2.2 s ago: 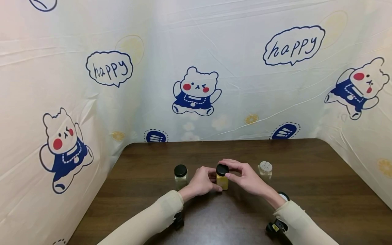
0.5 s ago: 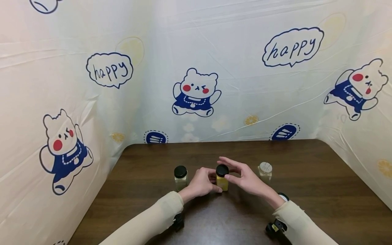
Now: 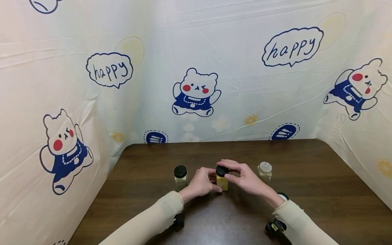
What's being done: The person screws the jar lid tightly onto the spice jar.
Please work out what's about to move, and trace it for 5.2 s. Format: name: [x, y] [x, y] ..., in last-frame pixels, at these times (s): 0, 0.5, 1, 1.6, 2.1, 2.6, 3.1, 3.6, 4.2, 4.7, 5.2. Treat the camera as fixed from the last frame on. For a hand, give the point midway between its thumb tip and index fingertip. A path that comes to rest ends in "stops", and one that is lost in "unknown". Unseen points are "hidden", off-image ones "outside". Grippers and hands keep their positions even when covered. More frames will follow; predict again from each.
left hand: [217, 183] [217, 183] [217, 184] [217, 184] [217, 184] [218, 184] [218, 182] [216, 171] [220, 168] [229, 173] [237, 179]
right hand: [215, 170] [215, 170] [215, 170] [215, 170] [215, 170] [218, 169] [224, 171] [229, 173] [232, 174] [234, 176] [238, 178]

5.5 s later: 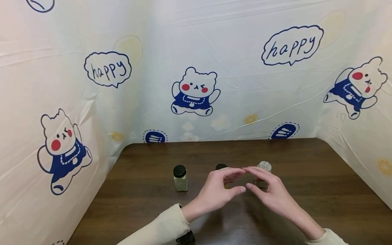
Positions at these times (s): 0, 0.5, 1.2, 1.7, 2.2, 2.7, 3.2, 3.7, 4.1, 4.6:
left hand: [240, 180] [246, 182] [252, 185] [255, 185] [255, 184] [254, 180] [251, 177] [252, 176] stops
right hand: [239, 178] [244, 180] [252, 183] [259, 184] [265, 185] [271, 187] [271, 191] [273, 193] stops

